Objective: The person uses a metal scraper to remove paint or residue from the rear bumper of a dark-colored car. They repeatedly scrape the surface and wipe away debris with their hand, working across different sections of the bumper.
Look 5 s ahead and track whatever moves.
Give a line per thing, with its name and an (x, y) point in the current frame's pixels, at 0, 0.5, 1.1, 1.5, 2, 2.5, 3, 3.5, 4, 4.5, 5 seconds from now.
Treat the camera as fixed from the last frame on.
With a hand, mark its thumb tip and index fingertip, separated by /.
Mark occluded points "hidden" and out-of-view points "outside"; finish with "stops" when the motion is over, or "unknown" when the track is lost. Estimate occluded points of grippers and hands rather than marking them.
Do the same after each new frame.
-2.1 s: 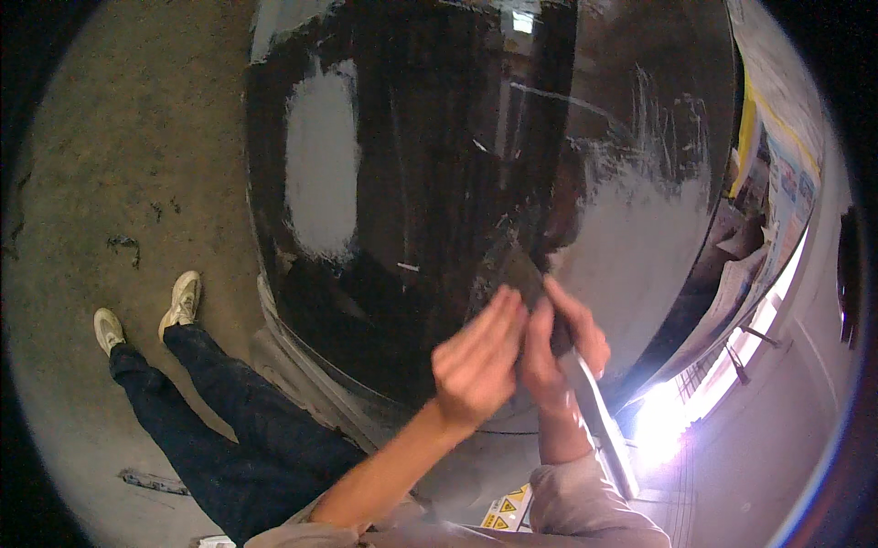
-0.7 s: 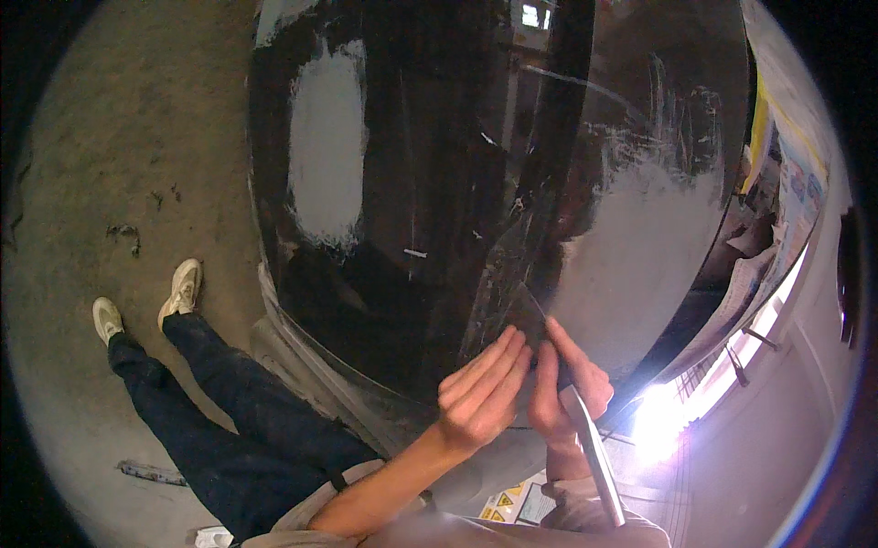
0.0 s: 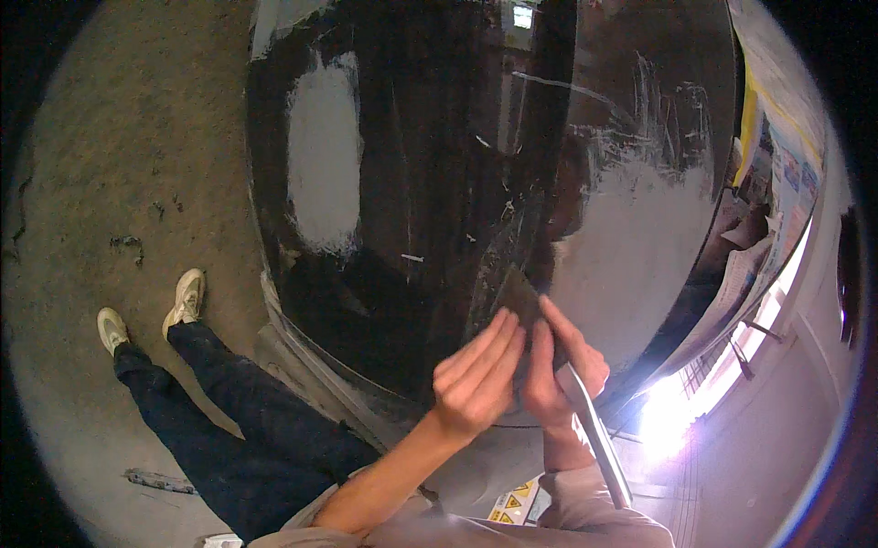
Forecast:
metal scraper with silver handle: (528, 307) (535, 251) (533, 307) (538, 368) (551, 341) (550, 301) (563, 345) (570, 343) (554, 325) (558, 343) (538, 341)
left hand: (504, 333)/(523, 308) (496, 316)/(513, 293) (506, 331)/(524, 310) (511, 407)/(526, 389) (532, 372)/(542, 353) (525, 346)/(540, 326) (540, 382)/(553, 366) (546, 376)/(562, 355) (535, 362)/(544, 339) (528, 378)/(545, 356) (510, 377)/(523, 358)
right hand: (546, 304)/(548, 280) (548, 290)/(551, 264) (548, 309)/(550, 285) (547, 382)/(553, 359) (556, 357)/(563, 333) (561, 327)/(564, 302) (573, 362)/(578, 340) (580, 348)/(584, 323) (566, 340)/(571, 315) (568, 358)/(573, 335) (544, 363)/(547, 341)

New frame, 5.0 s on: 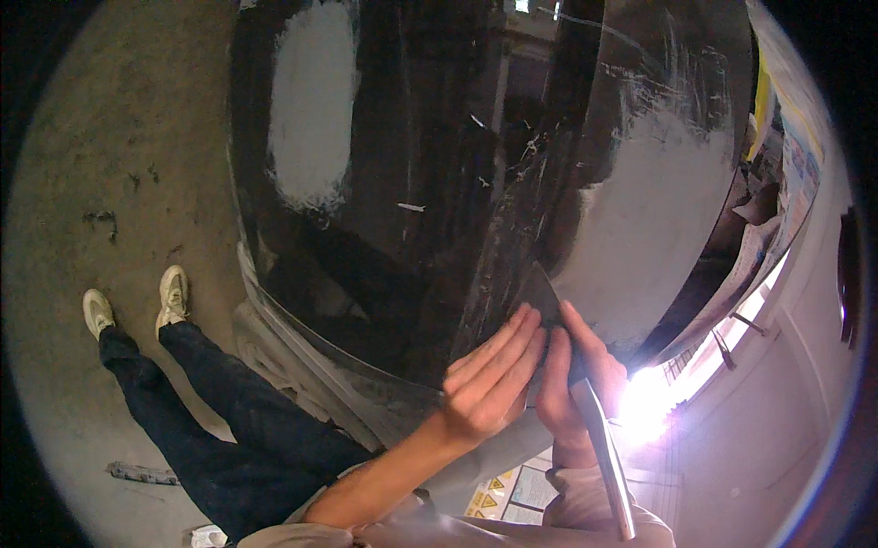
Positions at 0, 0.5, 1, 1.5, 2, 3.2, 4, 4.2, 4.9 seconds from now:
metal scraper with silver handle: (549, 311) (602, 229) (589, 284) (578, 306) (581, 258) (547, 348) (542, 351) (546, 326) (525, 370)
left hand: (516, 353)/(533, 330) (565, 297)/(586, 264) (558, 321)/(578, 294) (545, 351)/(564, 327) (548, 308)/(569, 281) (524, 381)/(536, 362) (516, 382)/(532, 366) (520, 364)/(538, 345) (508, 400)/(520, 385)
right hand: (556, 336)/(560, 310) (618, 267)/(622, 236) (603, 294)/(606, 269) (591, 324)/(597, 298) (592, 274)/(603, 245) (553, 363)/(560, 339) (546, 366)/(555, 343) (557, 344)/(564, 318) (532, 387)/(538, 366)

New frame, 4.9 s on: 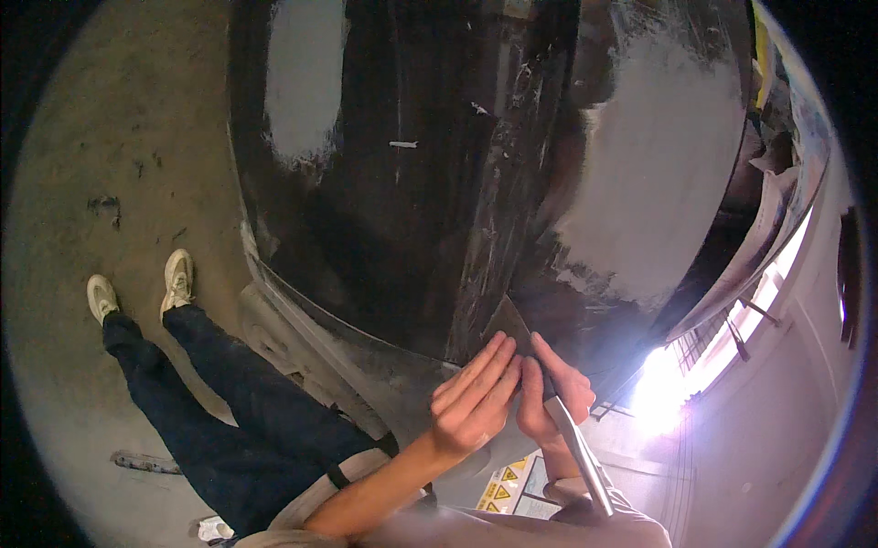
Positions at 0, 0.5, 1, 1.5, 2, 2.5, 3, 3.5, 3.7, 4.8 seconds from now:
metal scraper with silver handle: (521, 341) (515, 305) (522, 347) (519, 338) (517, 271) (514, 332) (525, 259) (517, 330) (512, 329) (513, 264)
left hand: (503, 375)/(515, 357) (492, 341)/(508, 320) (496, 376)/(506, 355) (496, 368)/(505, 345) (488, 328)/(503, 297) (493, 366)/(502, 341) (493, 312)/(509, 280) (491, 368)/(502, 340) (490, 365)/(500, 337) (484, 300)/(501, 274)
right hand: (530, 360)/(536, 336) (522, 326)/(529, 297) (527, 366)/(532, 339) (524, 357)/(529, 331) (526, 309)/(531, 279) (523, 352)/(528, 327) (535, 295)/(541, 265) (521, 356)/(527, 329) (520, 349)/(525, 323) (525, 281)/(530, 248)

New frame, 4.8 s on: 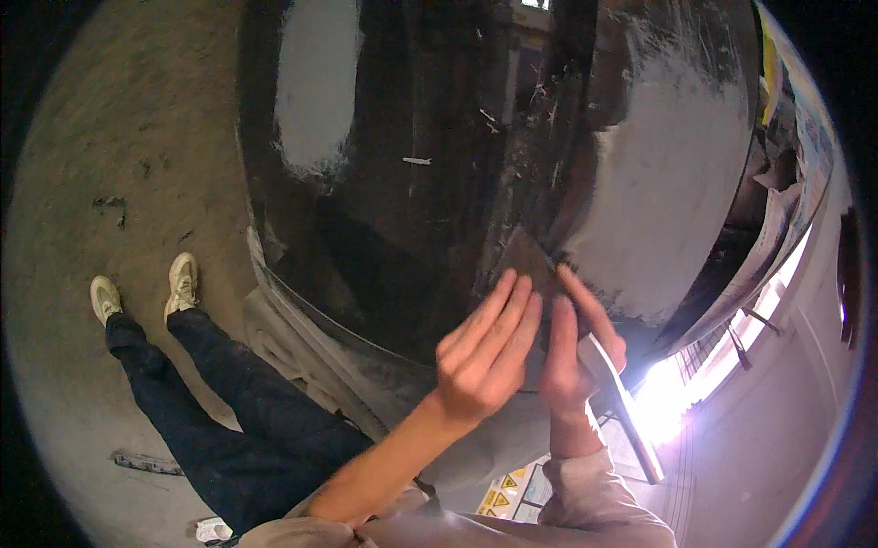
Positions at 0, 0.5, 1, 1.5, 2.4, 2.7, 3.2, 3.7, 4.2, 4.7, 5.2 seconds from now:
metal scraper with silver handle: (546, 279) (555, 306) (572, 239) (528, 381) (541, 360) (571, 299) (547, 364) (567, 279) (550, 340) (568, 262) (540, 348)
left hand: (516, 316)/(535, 290) (526, 352)/(541, 324) (534, 301)/(553, 265) (510, 410)/(518, 389) (516, 389)/(531, 364) (531, 348)/(551, 316) (519, 394)/(531, 372) (521, 340)/(544, 307) (520, 372)/(537, 345) (534, 314)/(552, 272) (513, 382)/(527, 357)
right hand: (558, 297)/(564, 264) (568, 335)/(571, 302) (587, 274)/(585, 241) (539, 401)/(542, 375) (551, 376)/(552, 349) (582, 344)/(581, 311) (556, 386)/(561, 359) (574, 327)/(577, 294) (559, 366)/(563, 339) (579, 293)/(582, 258) (551, 373)/(555, 345)

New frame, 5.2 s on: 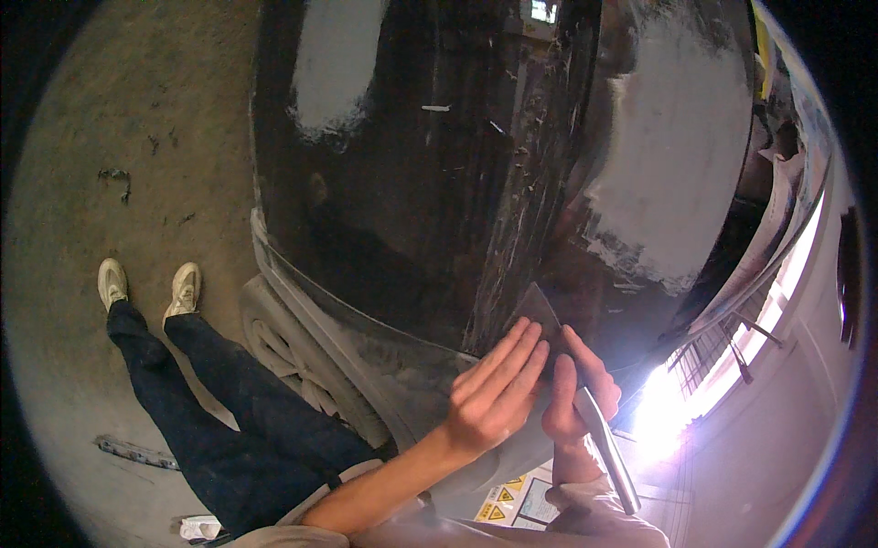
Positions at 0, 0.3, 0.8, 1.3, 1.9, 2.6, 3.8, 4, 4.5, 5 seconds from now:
metal scraper with silver handle: (551, 334) (551, 300) (545, 324) (541, 350) (548, 385) (554, 366) (555, 368) (554, 365) (568, 370) (560, 365)
left hand: (525, 368)/(539, 342) (523, 334)/(536, 307) (517, 363)/(533, 336) (517, 381)/(532, 355) (526, 413)/(539, 390) (527, 392)/(543, 368) (528, 394)/(539, 371) (524, 391)/(538, 370) (541, 395)/(556, 373) (534, 394)/(545, 372)
right hand: (562, 360)/(565, 332) (561, 321)/(565, 292) (561, 347)/(562, 314) (552, 375)/(553, 346) (559, 406)/(561, 380) (561, 387)/(565, 361) (560, 389)/(566, 363) (561, 388)/(567, 361) (574, 387)/(579, 359) (565, 386)/(568, 359)

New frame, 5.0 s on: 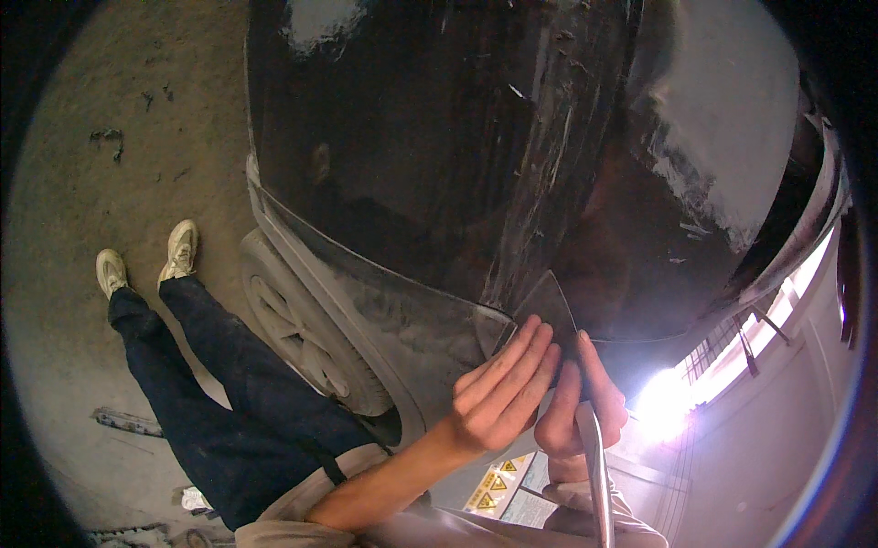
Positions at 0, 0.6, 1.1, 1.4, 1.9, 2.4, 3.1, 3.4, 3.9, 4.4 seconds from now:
metal scraper with silver handle: (565, 337) (565, 328) (558, 327) (557, 274) (553, 343) (547, 333) (552, 347) (551, 338) (563, 297) (552, 321)
left hand: (532, 370)/(546, 345) (540, 374)/(552, 344) (538, 366)/(547, 334) (529, 335)/(547, 302) (523, 378)/(536, 347) (517, 370)/(533, 341) (525, 379)/(531, 350) (518, 372)/(531, 341) (527, 341)/(544, 310) (526, 358)/(540, 327)
right hand: (569, 364)/(575, 331) (575, 359)/(580, 337) (566, 354)/(569, 329) (574, 319)/(570, 289) (560, 369)/(565, 351) (554, 360)/(557, 334) (559, 374)/(562, 356) (555, 367)/(557, 344) (570, 326)/(570, 301) (554, 343)/(555, 324)

